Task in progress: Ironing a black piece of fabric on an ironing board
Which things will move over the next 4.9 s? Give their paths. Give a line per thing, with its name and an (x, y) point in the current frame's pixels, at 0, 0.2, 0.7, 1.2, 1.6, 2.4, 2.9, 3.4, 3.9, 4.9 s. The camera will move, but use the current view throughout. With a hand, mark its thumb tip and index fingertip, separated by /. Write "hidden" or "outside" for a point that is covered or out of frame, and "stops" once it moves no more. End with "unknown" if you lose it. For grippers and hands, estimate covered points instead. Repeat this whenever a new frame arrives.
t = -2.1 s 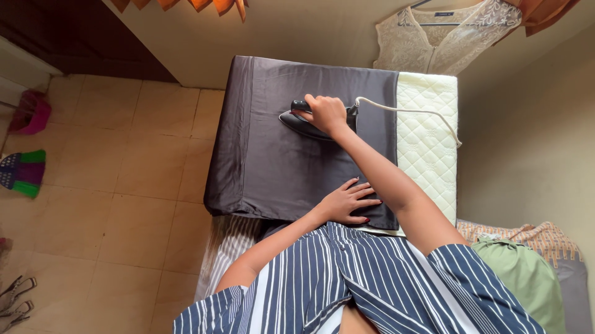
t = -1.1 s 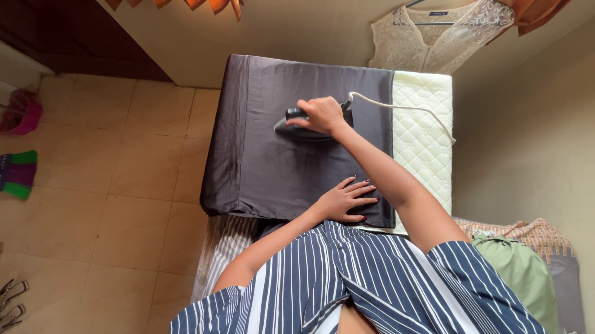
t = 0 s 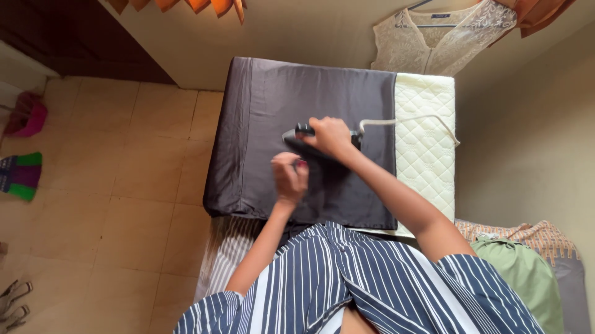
black corded clothes iron: (322, 144) (332, 172) (333, 159) (342, 190) (332, 153) (324, 193) (366, 205) (325, 196) (371, 201) (360, 202)
left hand: (306, 167)/(304, 159) (278, 161)/(275, 148) (280, 161)/(274, 145) (288, 162)/(276, 145) stops
right hand: (299, 141)/(317, 130) (310, 177)/(324, 164) (310, 154)/(329, 147) (320, 194)/(338, 185) (309, 146)/(330, 141) (302, 203)/(317, 190) (344, 212)/(361, 202) (306, 207)/(319, 194) (351, 208)/(367, 197) (340, 208)/(356, 197)

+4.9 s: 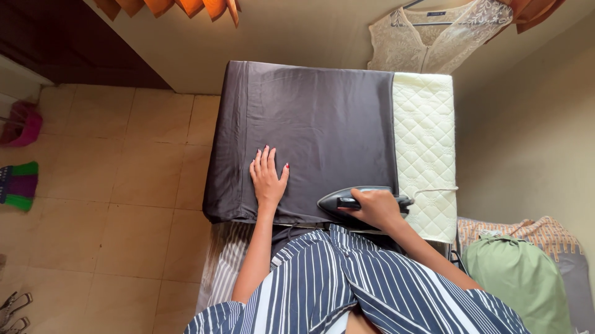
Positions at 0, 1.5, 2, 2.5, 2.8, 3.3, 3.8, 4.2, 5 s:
black corded clothes iron: (362, 205) (336, 204) (358, 204) (342, 202) (371, 203) (328, 198) (371, 200) (345, 200) (374, 162)
right hand: (341, 211)/(358, 200) (317, 215)/(330, 202) (337, 209)/(353, 198) (324, 211)/(338, 199) (351, 204)/(369, 196) (308, 207)/(323, 195) (348, 198)/(370, 193) (324, 204)/(342, 195) (357, 146)/(379, 148)

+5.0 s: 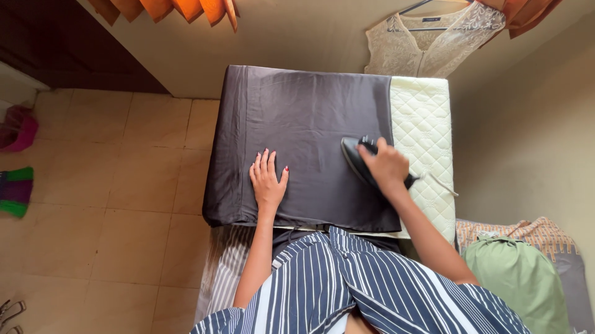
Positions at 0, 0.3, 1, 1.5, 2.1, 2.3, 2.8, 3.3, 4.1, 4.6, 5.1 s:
black corded clothes iron: (374, 165) (377, 153) (373, 155) (367, 170) (350, 183) (349, 192) (341, 199) (333, 199) (335, 201) (345, 199) (342, 202)
right hand: (357, 149)/(379, 151) (360, 131)/(380, 139) (356, 137)/(377, 139) (350, 156)/(370, 160) (330, 179)/(351, 174) (331, 202)/(345, 188) (322, 213)/(333, 198) (313, 214)/(325, 199) (317, 218)/(329, 202) (326, 207)/(339, 194) (323, 214)/(336, 198)

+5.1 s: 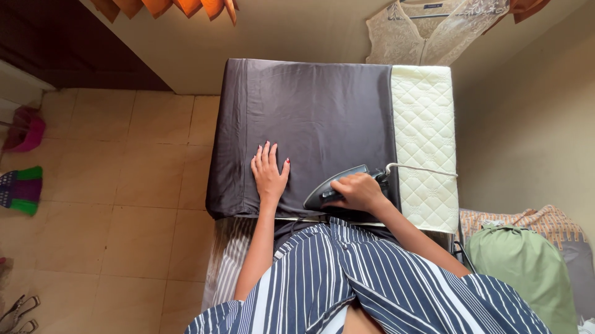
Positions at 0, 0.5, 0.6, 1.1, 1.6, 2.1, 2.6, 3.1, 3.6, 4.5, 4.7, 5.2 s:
black corded clothes iron: (344, 190) (342, 189) (343, 185) (345, 182) (352, 183) (350, 180) (348, 176) (364, 186) (360, 182) (359, 171) (356, 159) (352, 111)
right hand: (326, 203)/(338, 186) (321, 200)/(337, 185) (320, 193)/(337, 181) (323, 186)/(340, 175) (331, 186)/(350, 176) (329, 182)/(348, 173) (326, 180)/(344, 172) (343, 187)/(361, 181) (338, 183)/(357, 177) (339, 160)/(357, 158) (337, 145)/(355, 142) (333, 90)/(351, 90)

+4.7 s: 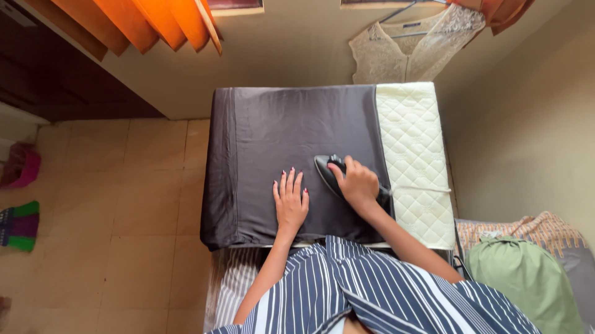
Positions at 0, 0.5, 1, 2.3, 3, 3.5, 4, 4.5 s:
black corded clothes iron: (349, 180) (341, 132) (352, 121) (371, 128) (370, 131) (368, 138) (366, 137) (360, 140)
right hand: (328, 168)/(347, 163) (321, 113)/(339, 112) (333, 97)/(351, 102) (353, 104)/(371, 107) (352, 115)/(371, 114) (347, 125)/(366, 121) (344, 125)/(363, 123) (340, 128)/(360, 125)

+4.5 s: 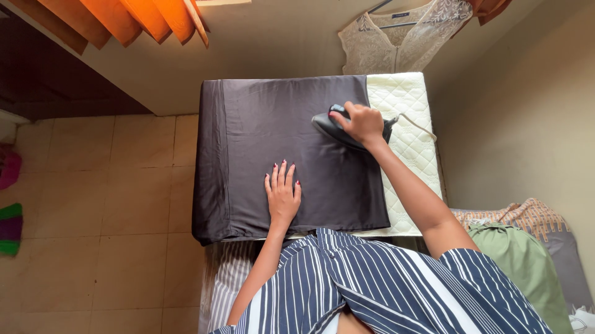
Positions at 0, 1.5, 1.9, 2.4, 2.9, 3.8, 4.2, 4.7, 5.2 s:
black corded clothes iron: (351, 128) (341, 134) (337, 133) (354, 187) (354, 158) (355, 114) (355, 146) (358, 182) (357, 181)
right hand: (331, 117)/(350, 114) (319, 126)/(338, 120) (315, 125)/(334, 120) (333, 188)/(350, 181) (335, 150)/(355, 148) (335, 101)/(353, 100) (335, 143)/(352, 138) (337, 186)/(355, 179) (337, 179)/(357, 174)

